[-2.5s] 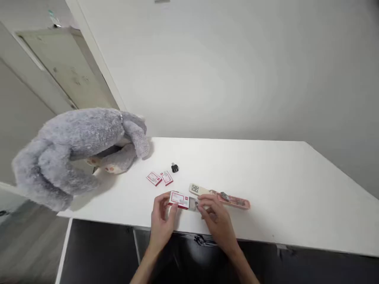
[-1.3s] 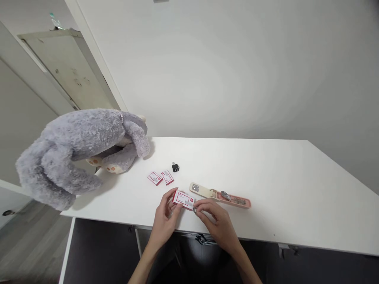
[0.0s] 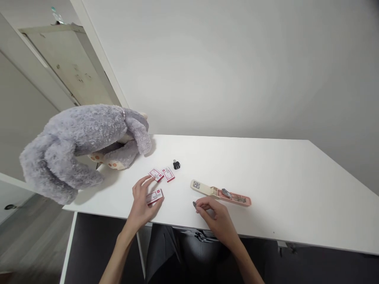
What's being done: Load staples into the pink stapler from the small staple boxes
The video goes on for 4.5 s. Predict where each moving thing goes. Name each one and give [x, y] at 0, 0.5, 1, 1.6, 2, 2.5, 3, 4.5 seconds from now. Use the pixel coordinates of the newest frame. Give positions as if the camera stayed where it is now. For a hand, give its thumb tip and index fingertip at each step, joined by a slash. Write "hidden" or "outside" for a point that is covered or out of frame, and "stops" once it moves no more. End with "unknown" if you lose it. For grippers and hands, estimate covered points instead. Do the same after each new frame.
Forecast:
red and white staple box: [155, 196] [153, 191] [154, 184] stops
strip of metal staples: [195, 204] [194, 205] [196, 204] [200, 200] [199, 200] [198, 202] hidden [240, 182]
left hand: [162, 196]/[157, 179] [151, 197]/[148, 178] [149, 192]/[144, 180] [148, 191]/[145, 181] [148, 190]/[146, 182] [157, 194]/[158, 190] [199, 199]/[194, 204] [207, 180]/[207, 182]
right hand: [199, 207]/[197, 210] [198, 207]/[196, 210] [198, 208]/[199, 204] [203, 204]/[197, 197] [202, 204]/[198, 199] [199, 206]/[199, 204] [198, 205]/[199, 206] [242, 187]/[241, 186]

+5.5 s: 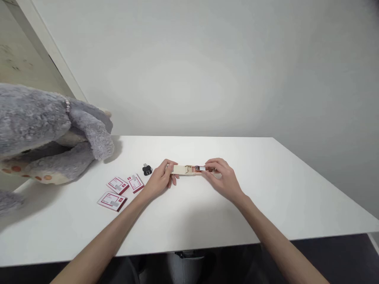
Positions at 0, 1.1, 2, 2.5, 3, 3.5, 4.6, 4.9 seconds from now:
pink and cream stapler: [194, 170] [194, 172] [194, 173] [195, 164] [197, 173] [200, 178] [197, 181] [205, 175]
left hand: [174, 163]/[177, 168] [174, 164]/[177, 169] [176, 165]/[179, 171] [172, 161]/[175, 165] [182, 170]/[183, 174] [194, 186]/[192, 180] [195, 189]/[193, 180] [185, 183]/[184, 169]
right hand: [205, 171]/[203, 169] [206, 173]/[204, 171] [202, 175]/[200, 172] [212, 163]/[214, 154] [212, 165]/[209, 161] [206, 171]/[204, 166] [197, 182]/[194, 178] [202, 171]/[200, 166]

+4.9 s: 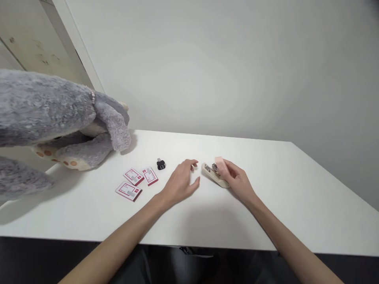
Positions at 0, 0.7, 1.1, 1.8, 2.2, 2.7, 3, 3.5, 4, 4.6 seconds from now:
pink and cream stapler: [219, 173] [218, 172] [219, 173] [215, 175] [217, 178] stops
red and white staple box: [129, 191] [129, 191] [121, 188] hidden hidden hidden [183, 185] [182, 178] [193, 181] [204, 178]
red and white staple box: [134, 177] [134, 177] [131, 176] [187, 174] [192, 178] [192, 182] [192, 181] [191, 176] [204, 180] hidden
red and white staple box: [150, 175] [150, 175] [150, 178] [202, 186] [207, 180] [204, 182] [207, 189] [207, 189] [207, 189] hidden
left hand: [199, 178]/[199, 164] [177, 179]/[177, 168] [154, 188]/[152, 173] [197, 195]/[204, 181] [205, 192]/[201, 167] [202, 195]/[202, 170] [198, 198]/[195, 169] [199, 191]/[192, 163] [211, 199]/[203, 160] [195, 160]/[195, 158]

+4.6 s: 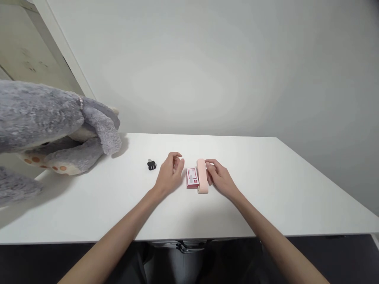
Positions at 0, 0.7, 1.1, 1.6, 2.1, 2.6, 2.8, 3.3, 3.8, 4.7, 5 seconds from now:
black binder clip: [152, 165] [152, 165] [162, 165] [177, 166] [189, 166] [190, 166] [191, 168] stops
left hand: [182, 160]/[183, 158] [189, 164]/[186, 162] [166, 164]/[159, 153] [171, 160]/[177, 158] [184, 166]/[187, 165] [179, 169]/[191, 164] [179, 171]/[191, 166] [185, 169]/[190, 168] [185, 169]/[190, 163] [146, 157]/[147, 153] [146, 156]/[148, 153]
right hand: [207, 163]/[203, 166] [206, 165]/[202, 166] [206, 165]/[203, 166] [207, 164]/[202, 167] [206, 164]/[202, 167] [206, 164]/[202, 167] [206, 164]/[202, 167] [205, 164]/[202, 167] [206, 164]/[202, 168] [159, 187]/[162, 174] [160, 176]/[168, 165]

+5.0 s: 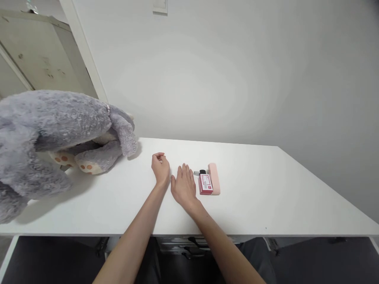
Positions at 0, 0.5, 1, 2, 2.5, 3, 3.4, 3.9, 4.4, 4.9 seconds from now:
pink and cream stapler: [214, 179] [221, 179] [242, 178] [262, 175] stops
red and white staple box: [206, 182] [212, 182] [234, 181] [255, 178] stops
black binder clip: [203, 171] [210, 171] [227, 170] [243, 168] stops
left hand: [162, 158]/[163, 155] [163, 158]/[164, 155] [164, 158]/[165, 155] [175, 159]/[177, 157] [177, 159]/[179, 158] [178, 159]/[180, 158] [180, 159]/[182, 159] [184, 162]/[187, 162] [188, 165]/[191, 166] [188, 165]/[191, 166]
right hand: [174, 176]/[180, 167] [181, 177]/[189, 167] [200, 179]/[203, 168] [217, 174]/[218, 164] [217, 159]/[230, 155] [219, 160]/[233, 155] [218, 161]/[231, 155] [200, 165]/[201, 159] unknown

